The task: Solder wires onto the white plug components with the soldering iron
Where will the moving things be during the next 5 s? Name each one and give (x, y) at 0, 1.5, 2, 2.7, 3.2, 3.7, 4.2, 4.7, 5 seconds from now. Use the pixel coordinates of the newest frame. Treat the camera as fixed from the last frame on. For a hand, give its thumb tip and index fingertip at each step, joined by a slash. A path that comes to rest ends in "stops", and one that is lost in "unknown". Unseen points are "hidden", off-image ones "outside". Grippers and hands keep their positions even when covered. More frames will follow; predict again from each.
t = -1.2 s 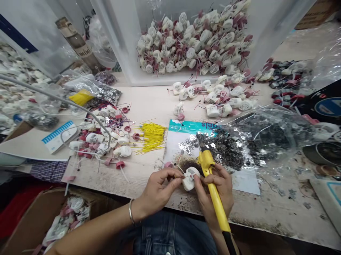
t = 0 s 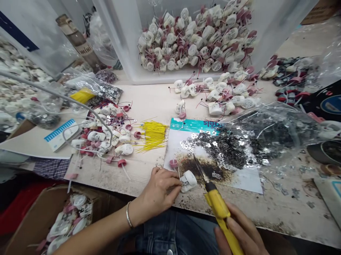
yellow soldering iron: (217, 203) hidden hidden (215, 197) (204, 187) (205, 177) (221, 185) (207, 178) (214, 185)
white plug with pink cap: (188, 181) (189, 180) (188, 179) (189, 181) (181, 188) hidden hidden hidden hidden
white plug with pink cap: (181, 108) (181, 108) (181, 108) (181, 108) (181, 108) (181, 108) (183, 105) (189, 178) (191, 183)
left hand: (180, 186)/(183, 188) (179, 187)/(182, 193) (179, 186)/(181, 193) (180, 187)/(182, 193) (181, 204)/(183, 182) (111, 199)/(110, 186) (184, 111)/(182, 105) (178, 190)/(197, 195) (156, 173)/(160, 169)

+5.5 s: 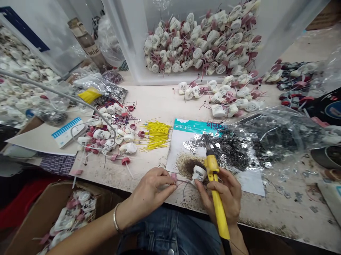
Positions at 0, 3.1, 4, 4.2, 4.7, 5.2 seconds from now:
yellow soldering iron: (214, 182) (244, 209) (214, 185) (222, 186) (228, 204) hidden
white plug with pink cap: (199, 175) (201, 177) (196, 184) (196, 184) (196, 185) (192, 188)
left hand: (176, 186)/(178, 188) (192, 175)/(189, 169) (187, 165)/(188, 171) (191, 164)/(191, 165) (187, 169)/(186, 170) (185, 168)/(183, 173)
right hand: (200, 182)/(208, 189) (232, 220)/(236, 214) (209, 188)/(213, 197) (215, 189)/(218, 195) (232, 222)/(239, 204) unknown

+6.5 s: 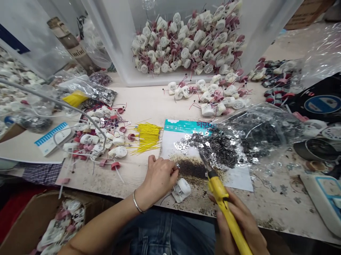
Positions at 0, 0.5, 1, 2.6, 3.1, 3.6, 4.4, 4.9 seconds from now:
yellow soldering iron: (221, 196) (203, 176) (221, 192) hidden hidden hidden (208, 183) (198, 180)
white plug with pink cap: (181, 190) (182, 191) (182, 191) (182, 191) (182, 191) (182, 191) (188, 181) (183, 177)
short yellow wire: hidden hidden hidden (191, 170) (192, 170) (188, 170) (171, 185) (179, 182)
left hand: (175, 170)/(175, 175) (158, 159)/(159, 159) (153, 147)/(154, 149) (188, 168)/(185, 173) (187, 169)/(185, 175) (181, 172)/(181, 175) (166, 185)/(172, 181) (179, 183)/(184, 186)
right hand: (219, 212)/(223, 206) (203, 183)/(196, 176) (216, 200)/(226, 197) unknown

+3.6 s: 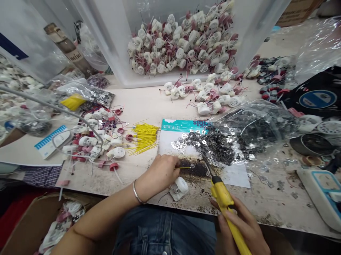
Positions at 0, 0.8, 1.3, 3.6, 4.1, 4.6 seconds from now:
yellow soldering iron: hidden (203, 180) (194, 177) hidden hidden (204, 195)
white plug with pink cap: (178, 188) (185, 179) (180, 176) stops
short yellow wire: (184, 168) (167, 183) (175, 181) stops
left hand: (178, 170)/(178, 173) (162, 183)/(168, 180) (175, 181)/(180, 184) (172, 183)/(174, 189) stops

